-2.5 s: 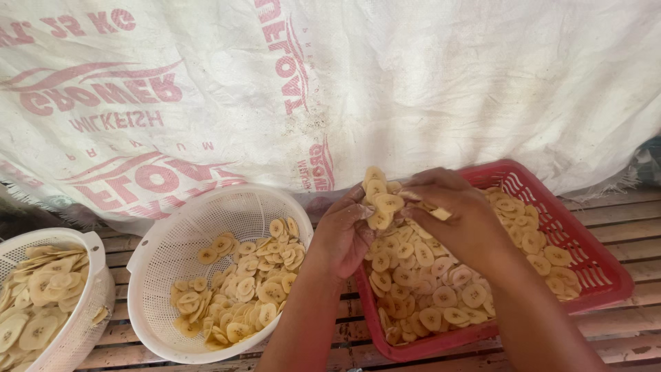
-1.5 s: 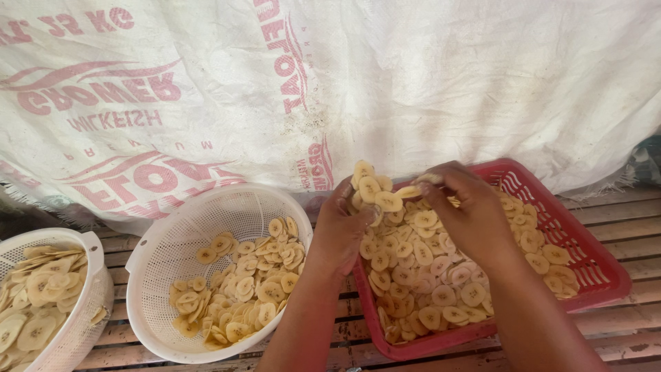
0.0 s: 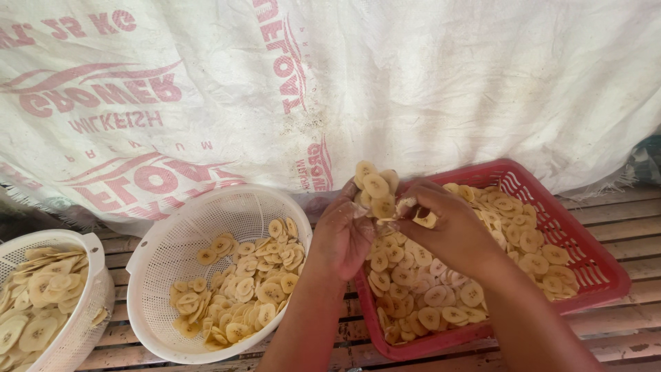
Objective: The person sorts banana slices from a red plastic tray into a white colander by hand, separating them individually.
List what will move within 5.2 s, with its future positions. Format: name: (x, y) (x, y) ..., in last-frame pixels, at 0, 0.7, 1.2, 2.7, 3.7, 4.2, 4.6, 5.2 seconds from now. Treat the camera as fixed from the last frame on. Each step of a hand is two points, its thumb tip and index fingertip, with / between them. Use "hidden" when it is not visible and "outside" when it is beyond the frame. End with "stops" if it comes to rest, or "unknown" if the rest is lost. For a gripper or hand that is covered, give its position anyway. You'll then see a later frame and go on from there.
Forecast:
handful of banana slices: (376, 190) (383, 196) (369, 192) (383, 195) (380, 197) (374, 192) (378, 193) (386, 207)
left hand: (363, 201)/(375, 169) (395, 218)/(393, 178) (372, 206)/(371, 176) (395, 214)/(388, 177) (394, 220)/(392, 177) (383, 216)/(376, 173) (389, 213)/(385, 180) (378, 207)/(393, 191)
right hand: (397, 226)/(393, 205) (398, 212)/(396, 190) (402, 211)/(398, 195) (419, 197)/(414, 188) (400, 214)/(394, 187) (444, 183)/(444, 162) (404, 209)/(407, 196) (398, 213)/(394, 186)

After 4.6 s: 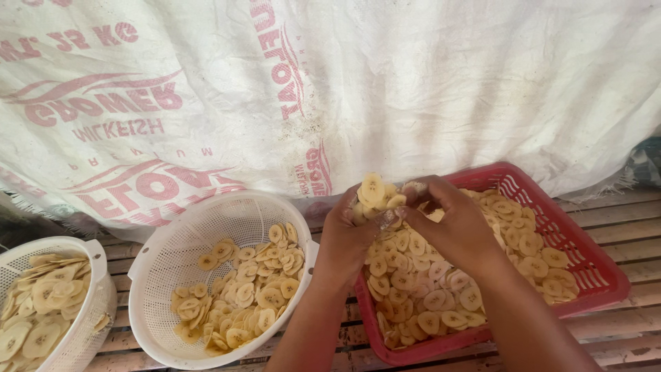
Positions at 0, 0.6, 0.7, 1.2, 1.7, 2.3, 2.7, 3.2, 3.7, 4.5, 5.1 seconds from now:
handful of banana slices: (376, 196) (383, 210) (384, 212) (387, 222) (396, 221) (379, 209) (377, 210) (388, 217) (376, 206) (389, 212) (397, 220)
left hand: (386, 216)/(382, 183) (375, 209)/(391, 194) (379, 213)/(395, 200) (380, 219)/(392, 207) (389, 219)/(397, 205) (375, 216)/(378, 188) (375, 218)/(373, 185) (385, 226)/(374, 186) (383, 209)/(386, 201) (395, 219)/(386, 211) (287, 204)/(294, 191)
right hand: (402, 211)/(405, 199) (395, 215)/(391, 189) (396, 217)/(390, 191) (397, 224)/(391, 204) (461, 172)/(455, 158) (428, 204)/(425, 191) (440, 191)/(434, 188) (413, 210)/(405, 201) (407, 215)/(404, 205) (406, 212)/(405, 214) (407, 219)/(399, 199)

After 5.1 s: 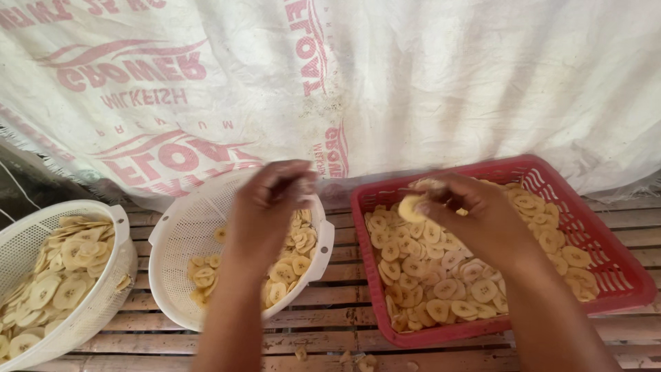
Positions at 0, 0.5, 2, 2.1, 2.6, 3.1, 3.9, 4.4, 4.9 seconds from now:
handful of banana slices: hidden hidden (412, 227) (409, 230) (401, 227) (395, 213) (408, 229) (390, 197) (401, 202)
left hand: (302, 187)/(309, 174) (264, 269)/(253, 259) (405, 209)/(422, 200) (404, 214)/(417, 208) (391, 211)/(408, 192) (387, 214)/(390, 179) (407, 228)/(419, 197) (370, 187)/(384, 166) (379, 193)/(399, 176)
right hand: (423, 208)/(416, 187) (422, 204)/(421, 183) (414, 209)/(409, 189) (412, 214)/(408, 191) (430, 190)/(430, 181) (431, 199)/(425, 190) (424, 203)/(419, 187) (449, 195)/(447, 175) (404, 219)/(401, 192)

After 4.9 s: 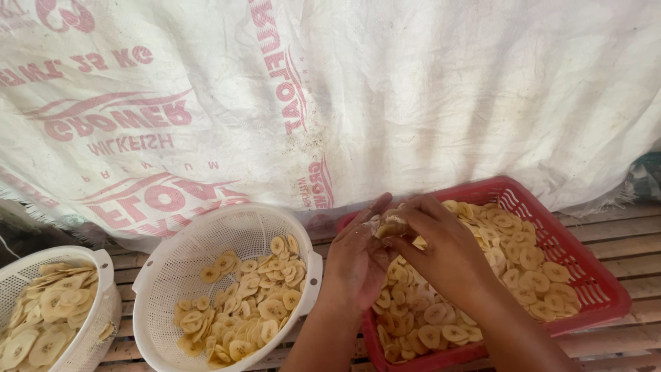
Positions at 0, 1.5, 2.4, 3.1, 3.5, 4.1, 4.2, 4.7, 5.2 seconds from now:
handful of banana slices: (389, 225) (392, 218) (371, 202) (364, 212) (392, 213) (400, 211) (393, 209) (400, 206) hidden
left hand: (368, 217)/(387, 199) (389, 219)/(389, 202) (358, 202)/(359, 199) (352, 220)/(356, 185) (384, 221)/(376, 188) (386, 222)/(384, 193) (381, 217)/(383, 193) (398, 226)/(373, 181) (386, 229)/(375, 202)
right hand: (393, 242)/(389, 215) (413, 221)/(407, 206) (425, 213)/(418, 203) (414, 209)/(409, 197) (396, 228)/(391, 207) (420, 209)/(412, 190) (424, 210)/(418, 190) (404, 221)/(402, 198) (452, 209)/(449, 196)

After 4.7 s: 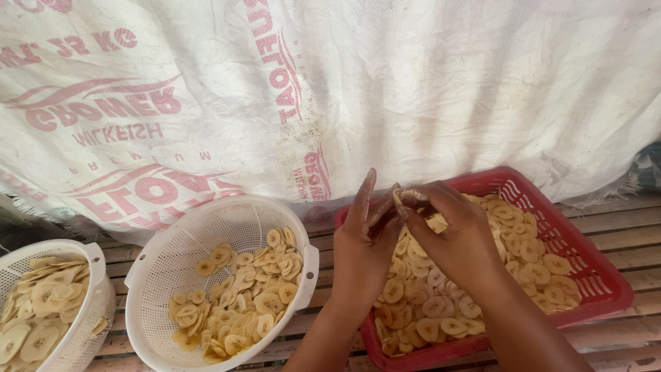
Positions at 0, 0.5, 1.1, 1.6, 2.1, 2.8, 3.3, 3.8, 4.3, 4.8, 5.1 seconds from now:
handful of banana slices: hidden hidden hidden hidden hidden (255, 278) (226, 213) (367, 199) (372, 200) (395, 204) (404, 207)
left hand: (397, 218)/(372, 172) (385, 222)/(373, 195) (238, 261)/(235, 265) (247, 291)/(226, 283) (261, 277)/(247, 281) (270, 277)/(267, 272) (223, 208)/(231, 202) (372, 192)/(376, 181) (356, 196)/(372, 184) (409, 217)/(415, 195) (414, 230)/(423, 215)
right hand: (404, 213)/(401, 190) (452, 201)/(449, 188) (491, 196)/(486, 175) (488, 196)/(482, 179) (367, 305)/(353, 280) (336, 308)/(320, 282) (333, 289)/(329, 274) (417, 212)/(408, 187) (502, 173)/(494, 161) (417, 209)/(410, 184) (413, 219)/(413, 194)

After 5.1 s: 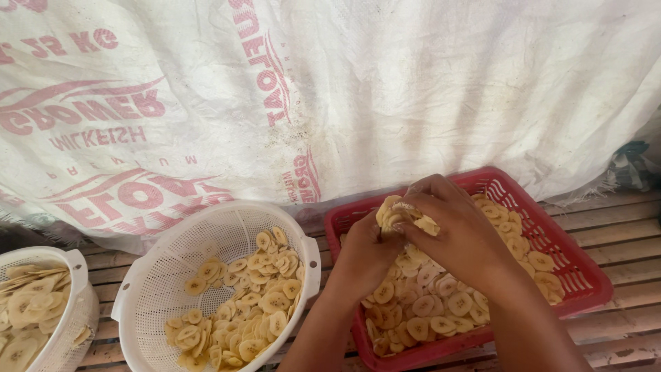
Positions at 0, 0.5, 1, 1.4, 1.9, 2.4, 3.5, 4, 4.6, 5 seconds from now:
handful of banana slices: (393, 214) (390, 217) (372, 205) (367, 200) (359, 199) (376, 202) (386, 216) (396, 233) (401, 236) (377, 212)
left hand: (403, 237)/(411, 222) (404, 237)/(411, 219) (389, 225)/(392, 199) (388, 218)/(383, 190) (379, 211)/(375, 186) (373, 207)/(391, 197) (374, 207)/(394, 198) (389, 228)/(407, 217) (403, 239)/(417, 223) (373, 207)/(383, 196)
right hand: (402, 227)/(401, 202) (405, 226)/(406, 207) (452, 197)/(457, 196) (445, 200)/(438, 193) (411, 214)/(406, 200) (397, 225)/(391, 202) (440, 183)/(439, 173) (420, 204)/(413, 199) (402, 221)/(399, 213) (489, 168)/(513, 139)

